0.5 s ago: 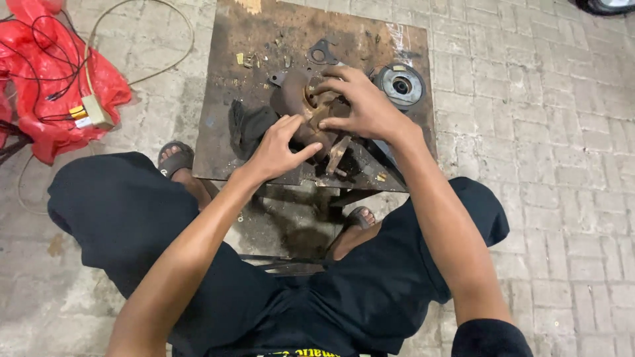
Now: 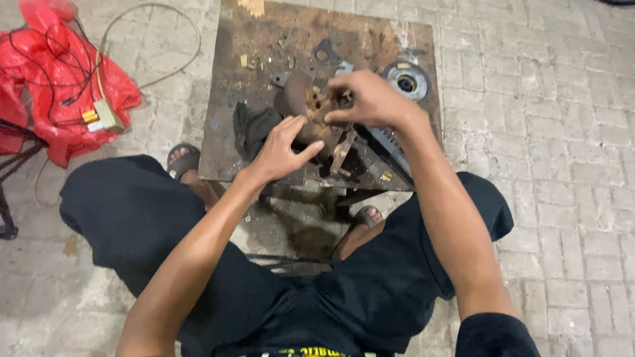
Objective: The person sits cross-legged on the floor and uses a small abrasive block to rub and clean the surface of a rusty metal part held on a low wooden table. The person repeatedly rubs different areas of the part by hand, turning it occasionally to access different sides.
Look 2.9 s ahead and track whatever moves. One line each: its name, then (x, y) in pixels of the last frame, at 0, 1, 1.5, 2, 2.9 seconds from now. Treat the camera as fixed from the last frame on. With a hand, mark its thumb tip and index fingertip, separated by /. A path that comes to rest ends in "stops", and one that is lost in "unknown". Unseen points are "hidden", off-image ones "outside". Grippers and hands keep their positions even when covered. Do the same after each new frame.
right hand: (325, 119)/(325, 100) (328, 119)/(329, 109) (321, 133)/(332, 107) (326, 125)/(327, 111) (328, 117)/(322, 104)

